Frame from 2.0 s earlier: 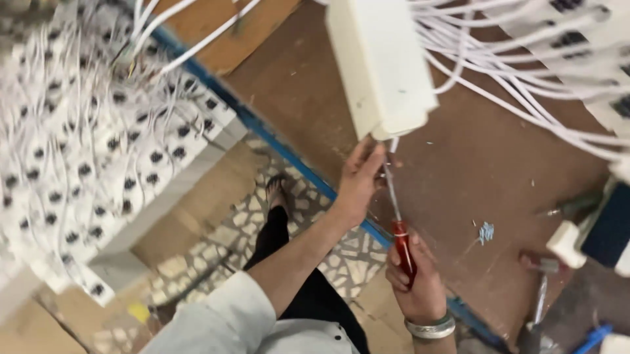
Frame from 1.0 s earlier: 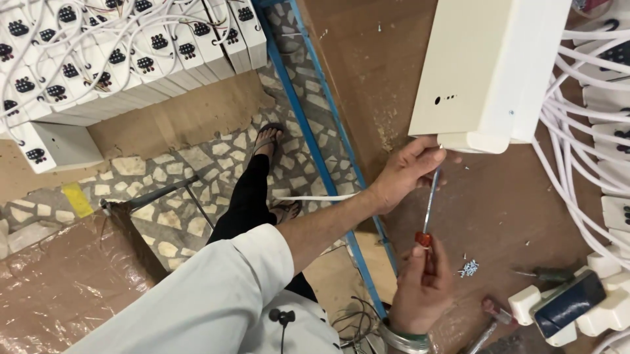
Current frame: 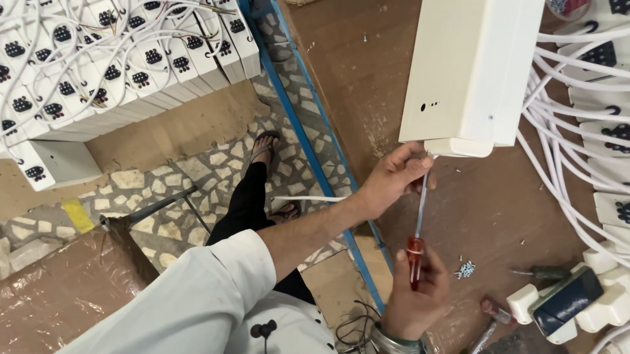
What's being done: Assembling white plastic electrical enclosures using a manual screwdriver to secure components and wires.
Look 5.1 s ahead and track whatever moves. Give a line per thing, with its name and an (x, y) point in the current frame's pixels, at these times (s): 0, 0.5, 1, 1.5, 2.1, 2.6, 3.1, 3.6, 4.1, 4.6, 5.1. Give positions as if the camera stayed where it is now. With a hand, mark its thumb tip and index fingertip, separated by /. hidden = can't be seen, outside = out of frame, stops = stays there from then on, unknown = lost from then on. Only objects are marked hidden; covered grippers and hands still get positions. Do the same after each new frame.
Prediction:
red-handled screwdriver: (416, 245) (421, 245) (416, 244) (408, 244) (413, 245) (412, 243) (411, 247) (411, 251) (397, 247) (399, 247) (408, 250)
left hand: (426, 159)/(435, 159) (426, 157)/(437, 156) (427, 155)/(439, 154) (429, 155)/(439, 154) (429, 167)/(437, 153) (425, 162)/(433, 156) (427, 169)/(434, 161) (415, 176)/(421, 161) (407, 166)/(412, 160) (409, 168)/(415, 162) (415, 171)/(424, 162)
right hand: (409, 257)/(425, 247) (411, 254)/(425, 239) (418, 258)/(418, 245) (432, 264)/(408, 240) (423, 262)/(431, 243) (401, 251)/(422, 242) (414, 265)/(408, 248) (407, 266)/(415, 249) (418, 268)/(403, 243) (395, 259)/(413, 242) (401, 254)/(416, 243)

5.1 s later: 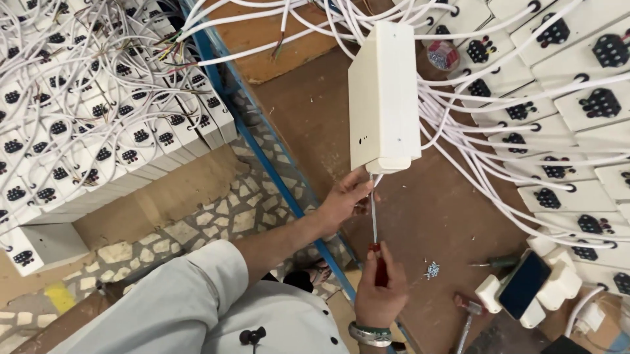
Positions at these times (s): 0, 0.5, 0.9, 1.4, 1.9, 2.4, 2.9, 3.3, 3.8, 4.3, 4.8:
red-handled screwdriver: (375, 249) (375, 246) (370, 246) (374, 248) (375, 248) (373, 252) (376, 251) (374, 254) (377, 270) stops
left hand: (369, 184)/(375, 177) (371, 180)/(377, 171) (368, 181)/(374, 167) (368, 181)/(373, 166) (367, 183)/(375, 170) (372, 188)/(376, 173) (372, 187)/(377, 174) (371, 191)/(375, 178) (368, 187)/(376, 190) (364, 186)/(368, 187) (366, 187)/(373, 190)
right hand: (371, 253)/(381, 242) (379, 255)/(375, 242) (386, 257)/(381, 245) (367, 258)/(377, 242) (376, 255)/(378, 238) (388, 264)/(380, 247) (374, 259)/(381, 251) (377, 266)/(374, 252) (378, 281)/(378, 268) (383, 282)/(376, 270) (384, 281)/(372, 269)

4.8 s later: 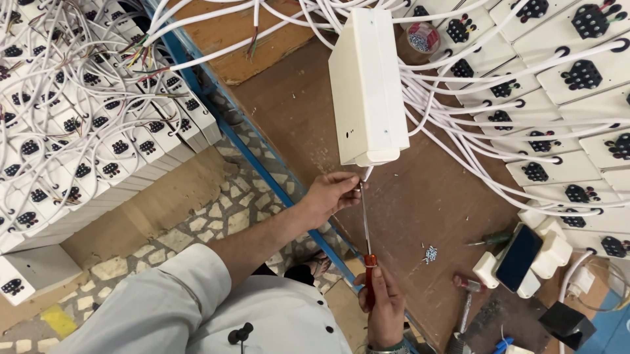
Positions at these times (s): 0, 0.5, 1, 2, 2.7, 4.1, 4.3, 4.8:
red-handled screwdriver: (370, 260) (371, 259) (369, 255) (367, 253) (374, 249) stops
left hand: (354, 178)/(362, 180) (353, 178)/(359, 178) (353, 177)/(362, 172) (357, 185)/(363, 174) (359, 187)/(365, 175) (363, 187)/(366, 174) stops
right hand: (379, 270)/(367, 260) (373, 268)/(371, 255) (376, 266)/(369, 253) (376, 265)/(366, 254) (384, 256)/(369, 251) (387, 265)/(372, 256) (379, 264)/(383, 249) (390, 270)/(372, 257)

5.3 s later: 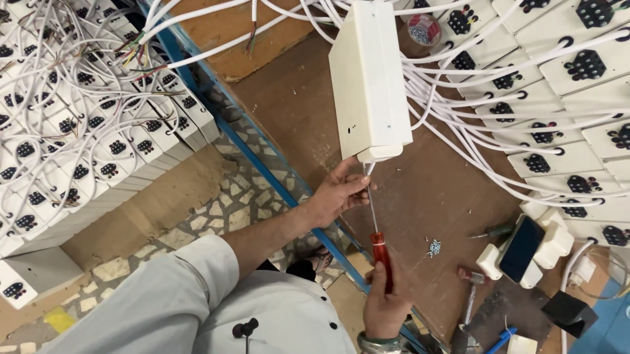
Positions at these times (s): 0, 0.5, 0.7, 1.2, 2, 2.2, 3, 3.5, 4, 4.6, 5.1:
right hand: (382, 265)/(384, 252) (388, 261)/(382, 248) (381, 260)/(381, 244) (389, 260)/(377, 247) (386, 252)/(386, 239) (388, 251)/(376, 241) (388, 255)/(372, 245) (380, 257)/(370, 245) (371, 252)/(387, 237) (375, 256)/(385, 241) (385, 261)/(373, 249)

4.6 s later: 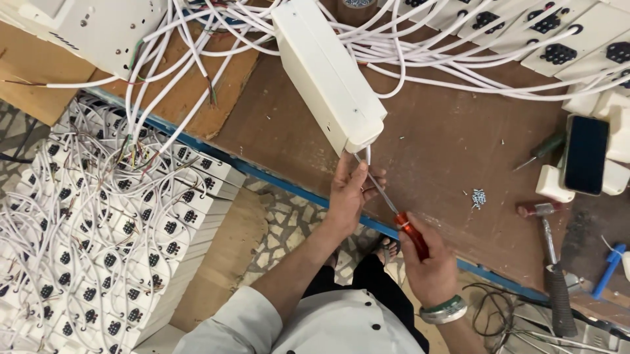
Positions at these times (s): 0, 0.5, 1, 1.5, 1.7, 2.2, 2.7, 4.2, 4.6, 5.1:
red-handled screwdriver: (402, 220) (404, 219) (396, 220) (401, 215) (395, 214) (391, 208) (394, 208) (389, 211) (385, 207) (396, 209)
left hand: (363, 165)/(356, 144) (363, 164)/(359, 145) (360, 161)/(358, 145) (363, 159)/(363, 144) (358, 158)/(355, 142) (351, 148)/(354, 137) stops
right hand: (401, 234)/(406, 215) (418, 234)/(403, 226) (412, 234)/(409, 220) (401, 230)/(408, 210) (402, 225)/(404, 209) (405, 215)/(385, 207) (392, 218)/(395, 198) (401, 217)/(393, 204) (382, 217)/(389, 197) (398, 226)/(407, 202)

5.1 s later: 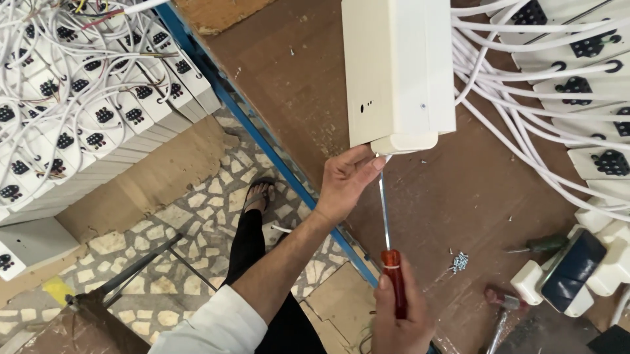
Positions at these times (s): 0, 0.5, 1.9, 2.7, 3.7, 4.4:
left hand: (381, 163)/(386, 151) (380, 165)/(384, 159) (375, 162)/(381, 151) (375, 163)/(380, 153) stops
right hand: (384, 279)/(405, 256) (403, 297)/(404, 272) (386, 278)/(394, 257) (368, 277)/(399, 257) (377, 274)/(376, 249) (379, 273)/(395, 253)

